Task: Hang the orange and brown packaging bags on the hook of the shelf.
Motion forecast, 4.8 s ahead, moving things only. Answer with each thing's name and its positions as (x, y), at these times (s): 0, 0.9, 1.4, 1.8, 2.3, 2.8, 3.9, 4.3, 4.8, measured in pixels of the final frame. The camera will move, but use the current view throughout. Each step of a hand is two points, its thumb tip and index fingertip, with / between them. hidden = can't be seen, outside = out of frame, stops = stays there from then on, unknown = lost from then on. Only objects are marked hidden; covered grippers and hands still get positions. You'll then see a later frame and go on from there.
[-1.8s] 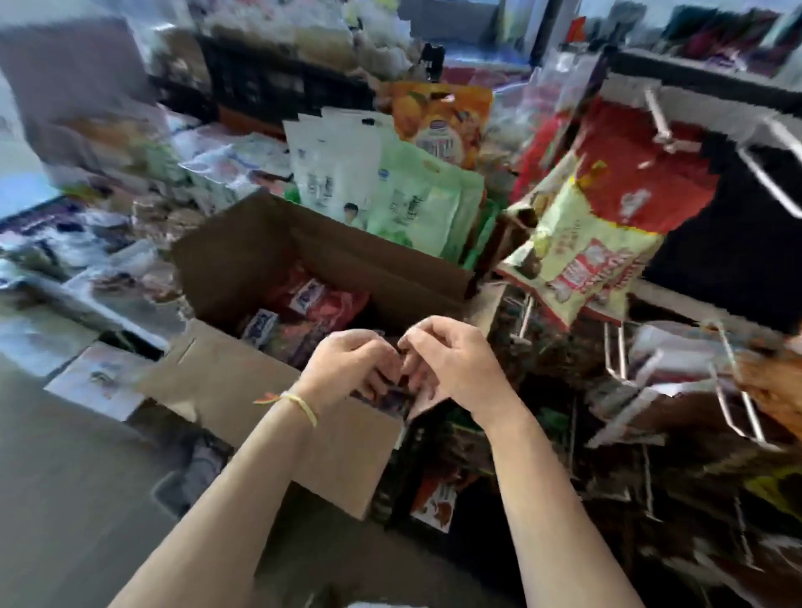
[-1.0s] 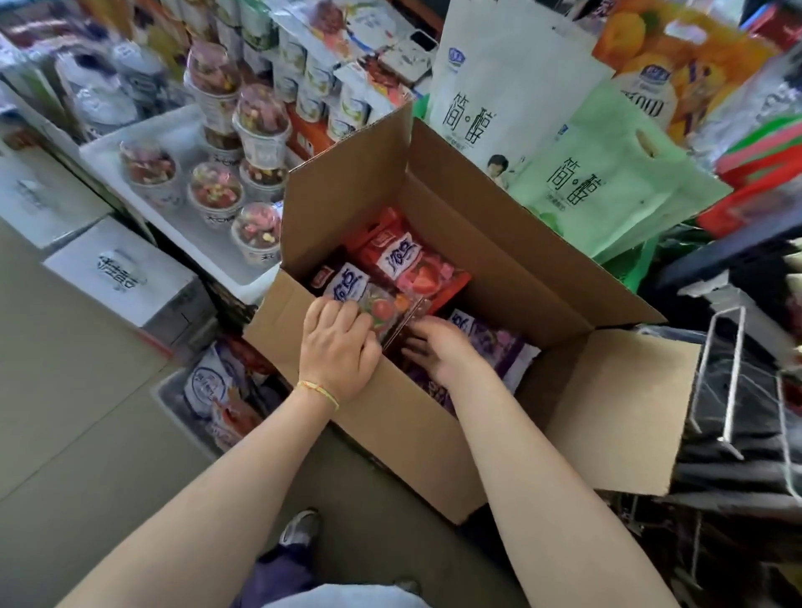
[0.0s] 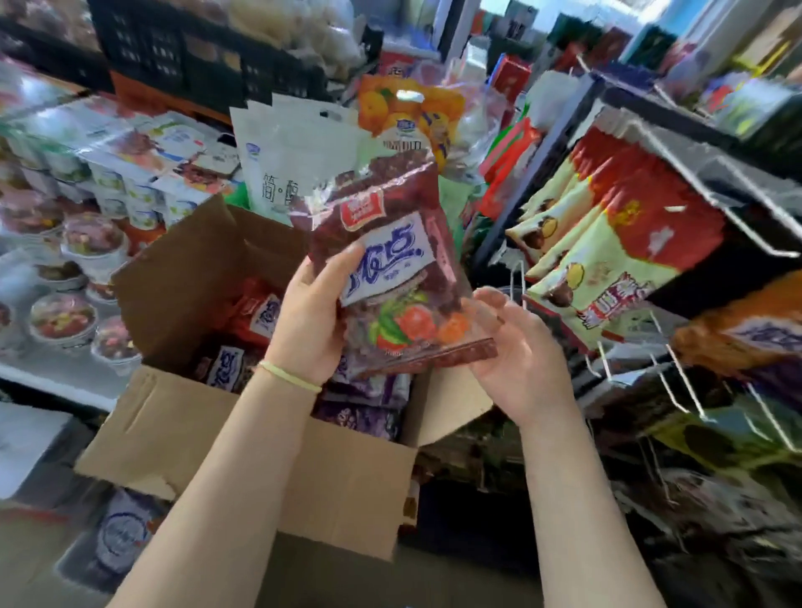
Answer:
brown candy bag: (391, 266) (749, 400) (779, 381) outside (790, 364) outside stops
brown candy bag: (226, 367) (226, 367) (226, 367) (226, 367) (226, 367) (226, 367) (254, 363) (335, 297) (576, 355)
left hand: (363, 249)/(354, 249) outside/(800, 351) outside outside outside (584, 349)/(590, 359) (242, 374)/(238, 390) (283, 309)/(310, 330) (651, 363)/(631, 335)
right hand: (492, 300)/(467, 295) outside outside outside outside (612, 354)/(602, 369) (257, 359)/(266, 357) (363, 307)/(354, 293) (691, 343)/(625, 322)

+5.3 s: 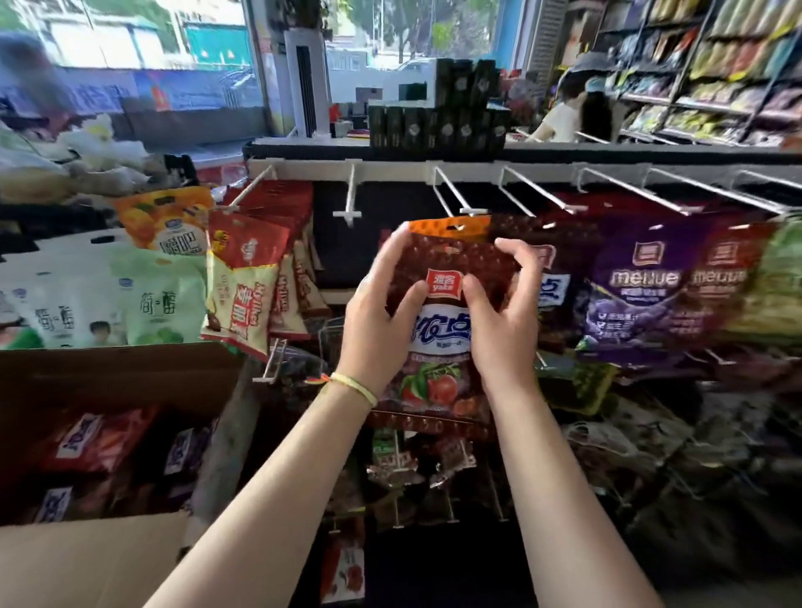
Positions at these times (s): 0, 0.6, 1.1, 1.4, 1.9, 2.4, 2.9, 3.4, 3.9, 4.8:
brown candy bag: (441, 332) (462, 299) (441, 280) stops
red strawberry candy bag: (98, 439) (98, 439) (98, 439) (98, 439) (98, 439) (102, 431) (122, 406) (146, 392) (364, 366) (527, 305)
left hand: (421, 285)/(405, 228) (443, 254)/(441, 223) (373, 327)/(382, 319) (174, 402)/(188, 422) (57, 474)/(53, 502) (62, 468)/(49, 501) (25, 427)/(66, 446) (59, 373)/(97, 360) (330, 308)/(344, 317) (518, 248)/(523, 260)
right hand: (467, 274)/(491, 244) (487, 244)/(476, 221) (442, 303)/(425, 297) (222, 384)/(195, 393) (123, 450)/(113, 449) (106, 442)/(102, 442) (102, 423)/(89, 421) (158, 341)/(159, 365) (383, 291)/(371, 301) (599, 230)/(574, 250)

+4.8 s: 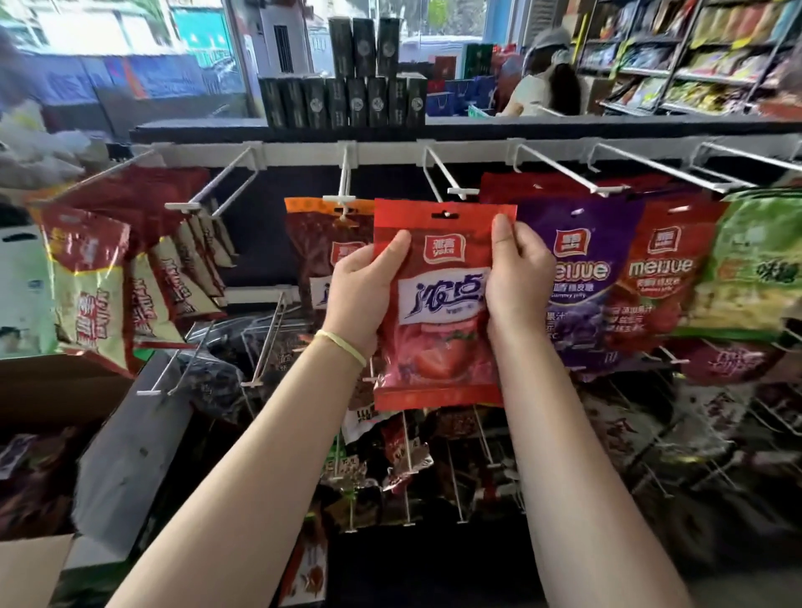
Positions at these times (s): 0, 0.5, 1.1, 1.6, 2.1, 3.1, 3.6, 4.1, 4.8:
brown candy bag: outside outside outside outside outside (1, 431) outside (238, 329) (361, 306)
left hand: (405, 240)/(418, 254) (418, 238)/(428, 254) (329, 299)/(341, 289) outside outside outside outside (155, 296)/(101, 237) (330, 262)/(325, 218)
right hand: (502, 217)/(477, 241) (501, 217)/(500, 259) (436, 277)/(437, 263) (1, 458)/outside outside/(11, 495) outside outside (206, 301)/(241, 268) (368, 264)/(348, 214)

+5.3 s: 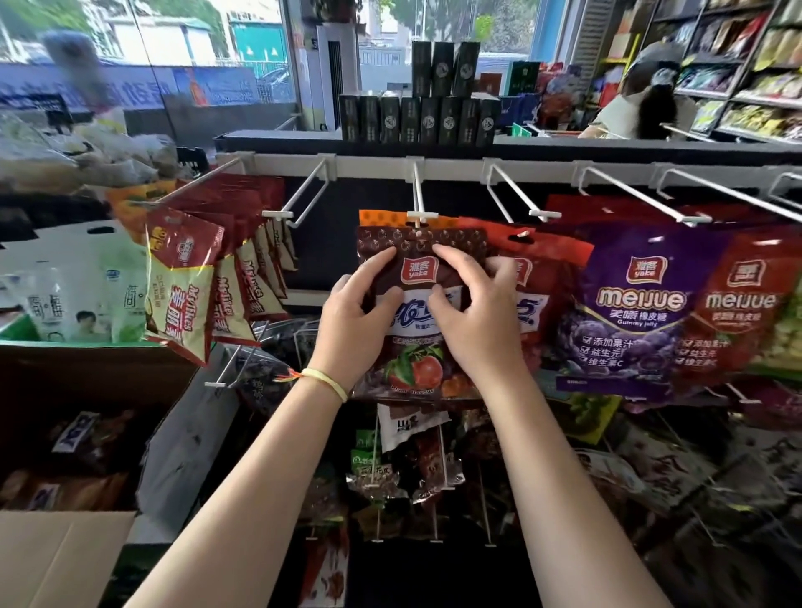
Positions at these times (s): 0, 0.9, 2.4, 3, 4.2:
brown candy bag: (420, 316) hidden hidden hidden (403, 282)
brown candy bag: (85, 435) (85, 435) (87, 403) (11, 380) (519, 308)
left hand: (398, 288)/(391, 245) (38, 447)/(49, 454) (11, 448)/(6, 481) outside (450, 292)/(430, 236)
right hand: (435, 286)/(438, 243) (36, 431)/(12, 446) (74, 410)/(77, 407) (47, 341)/(72, 361) (572, 249)/(554, 267)

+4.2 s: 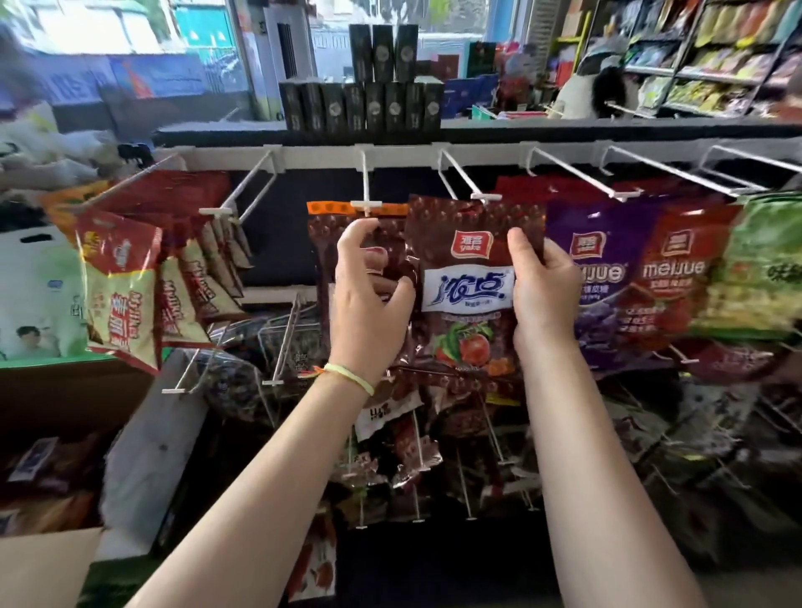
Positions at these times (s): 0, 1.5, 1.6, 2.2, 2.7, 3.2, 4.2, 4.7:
brown candy bag: (470, 291) (480, 277) stops
orange candy bag: (31, 516) (31, 516) (31, 516) (31, 516) (39, 507) (14, 489) (77, 358) (320, 339)
left hand: (401, 280)/(377, 225) (302, 342)/(309, 342) (221, 369)/(239, 363) outside outside outside (40, 401)/(61, 367) (289, 297)/(286, 252)
right hand: (515, 230)/(500, 248) (322, 347)/(316, 351) (252, 369)/(241, 376) (15, 502)/(15, 513) (54, 503)/(80, 497) outside (14, 369)/(73, 348) (347, 281)/(385, 233)

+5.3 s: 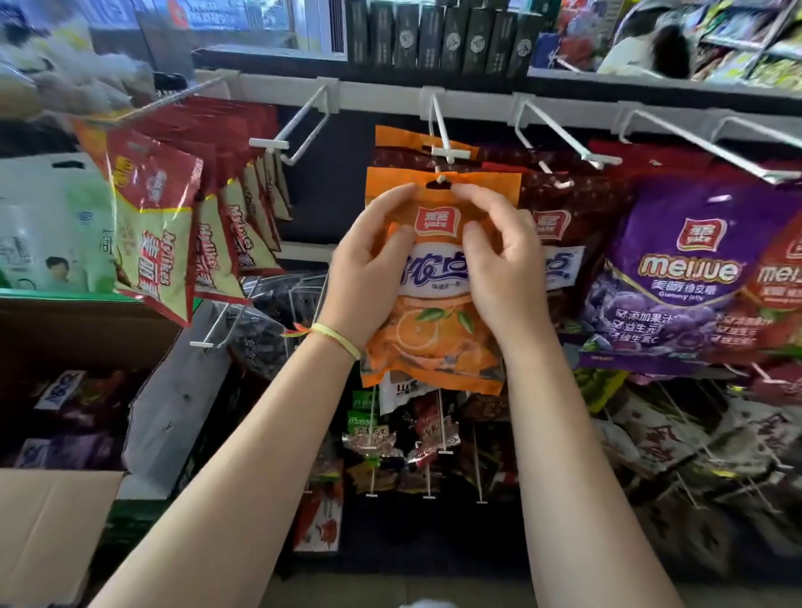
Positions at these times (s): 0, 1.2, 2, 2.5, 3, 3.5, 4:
orange candy bag: (436, 278) hidden hidden hidden (476, 274) stops
brown candy bag: (69, 394) (69, 394) (53, 386) (37, 356) outside (46, 337) (412, 328)
left hand: (403, 224)/(412, 186) outside outside outside outside outside/(1, 258) (381, 211)/(359, 271)
right hand: (472, 223)/(456, 185) (71, 403)/(74, 405) (36, 396)/(42, 400) (19, 368)/(23, 368) outside/(20, 322) (96, 236)/(95, 243) (474, 231)/(464, 245)

